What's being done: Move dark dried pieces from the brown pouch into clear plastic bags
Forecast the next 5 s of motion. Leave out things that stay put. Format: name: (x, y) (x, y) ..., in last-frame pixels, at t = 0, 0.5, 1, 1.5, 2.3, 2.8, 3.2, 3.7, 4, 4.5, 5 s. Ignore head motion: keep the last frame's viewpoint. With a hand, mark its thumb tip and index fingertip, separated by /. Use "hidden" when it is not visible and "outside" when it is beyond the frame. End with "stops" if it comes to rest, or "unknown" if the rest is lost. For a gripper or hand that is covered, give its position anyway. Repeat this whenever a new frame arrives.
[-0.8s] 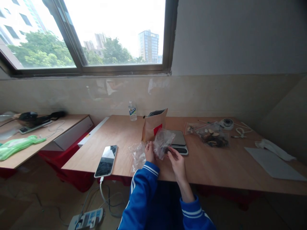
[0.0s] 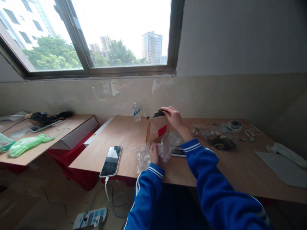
clear plastic zip bag: (168, 145) (166, 144) (173, 148) (192, 155) (206, 163) (203, 166) (189, 168) (155, 156) (151, 158) (148, 164) (148, 164)
left hand: (157, 143)/(158, 145) (158, 142)/(159, 146) (161, 144)/(163, 149) (164, 143)/(165, 141) (187, 163)/(186, 168) (181, 167)/(181, 169) (177, 162)/(172, 154) (145, 154)/(137, 145) (154, 160)/(151, 150) (155, 159)/(150, 153) (147, 159)/(150, 153)
right hand: (164, 110)/(160, 109) (164, 113)/(159, 113) (179, 145)/(185, 141) (200, 153)/(200, 150) (213, 156)/(210, 152) (211, 155)/(207, 153) (190, 153)/(187, 153) (192, 154)/(187, 155) (196, 155)/(191, 155) (217, 154)/(216, 148) (209, 143)/(215, 136)

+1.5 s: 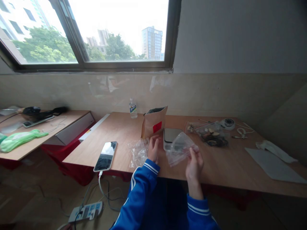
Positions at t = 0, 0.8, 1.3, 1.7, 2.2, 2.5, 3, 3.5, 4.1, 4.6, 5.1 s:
clear plastic zip bag: (180, 149) (191, 156) (186, 158) (173, 161) (142, 151) (142, 153) (137, 153) stops
clear zip bag of mixed dried pieces: (210, 131) (210, 131) (210, 131) (210, 131) (210, 131) (210, 131) (210, 131) (206, 130) (208, 132) (163, 160) (162, 153)
left hand: (158, 139)/(159, 137) (178, 158)/(177, 163) (172, 161)/(172, 164) (169, 157)/(165, 149) (138, 150)/(131, 141) (148, 155)/(146, 146) (149, 155)/(144, 149) (140, 154)/(144, 148) (157, 157)/(160, 152) (159, 156)/(158, 159) (163, 157)/(165, 163)
right hand: (191, 149)/(191, 146) (203, 151)/(201, 147) (202, 150)/(199, 148) (182, 149)/(179, 148) (184, 150)/(179, 151) (188, 150)/(184, 151) (208, 150)/(207, 144) (202, 139)/(208, 133) (208, 135)/(208, 134) (176, 156)/(167, 153) (164, 162)/(166, 164)

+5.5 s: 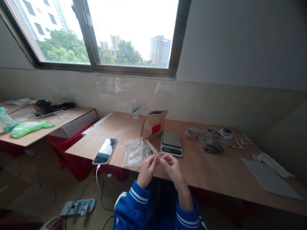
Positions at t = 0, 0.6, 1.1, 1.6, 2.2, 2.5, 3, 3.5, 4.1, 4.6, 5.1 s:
clear zip bag of mixed dried pieces: (154, 153) (157, 156) (176, 153) (168, 149) (149, 139) (147, 139) (145, 141) (147, 136) stops
small dried pieces: hidden hidden hidden hidden hidden hidden (154, 139) (157, 130) (154, 112) (154, 113) hidden
left hand: (159, 157)/(161, 163) (162, 159)/(161, 169) (162, 159)/(166, 169) (159, 148)/(161, 144) (150, 142)/(151, 140) (147, 142)/(148, 140) (149, 142)/(149, 141) (146, 140)/(148, 138) stops
right hand: (161, 157)/(162, 162) (169, 154)/(171, 156) (189, 152)/(189, 153) (182, 151)/(184, 150) (160, 139)/(155, 139) (151, 138)/(150, 133) (150, 141)/(148, 139) (154, 132)/(152, 132) (155, 112)/(152, 114) (154, 113)/(152, 111) (165, 102)/(160, 100)

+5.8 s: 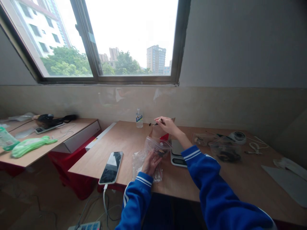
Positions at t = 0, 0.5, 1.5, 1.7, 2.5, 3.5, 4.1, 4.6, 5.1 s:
clear zip bag of mixed dried pieces: (157, 148) (158, 149) (155, 147) (156, 147) (152, 145) (150, 145) (149, 144) (149, 145) (151, 148)
long dark dried piece: hidden hidden hidden hidden (162, 151) (165, 114) (161, 121) hidden hidden
right hand: (157, 120)/(156, 122) (170, 123)/(171, 114) (157, 153)/(155, 143) (160, 152)/(157, 147) (161, 150)/(160, 147) (163, 116)/(161, 114) (163, 122)/(158, 123) (165, 133)/(161, 133) (152, 156)/(150, 149)

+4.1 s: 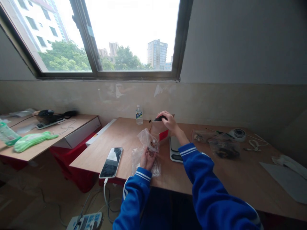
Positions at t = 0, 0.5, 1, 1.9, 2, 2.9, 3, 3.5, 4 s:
clear zip bag of mixed dried pieces: (149, 141) (149, 141) (150, 144) (152, 144) (151, 144) (151, 144) (152, 145) (172, 155) (185, 156)
dark dried piece: hidden hidden hidden (163, 148) (163, 148) (162, 118) hidden hidden hidden
left hand: (148, 147)/(151, 146) (149, 147)/(151, 145) (149, 148)/(151, 145) (153, 150)/(153, 147) (153, 150)/(153, 147) (151, 148)/(153, 145) (151, 148)/(153, 145) (164, 152)/(165, 152) (174, 155)/(174, 156)
right hand: (163, 119)/(158, 119) (165, 130)/(160, 130) (152, 151)/(149, 145) (157, 150)/(155, 146) (157, 148)/(156, 144) (162, 118)/(159, 117) (162, 118)/(160, 114) (175, 154)/(173, 152) (187, 163)/(188, 157)

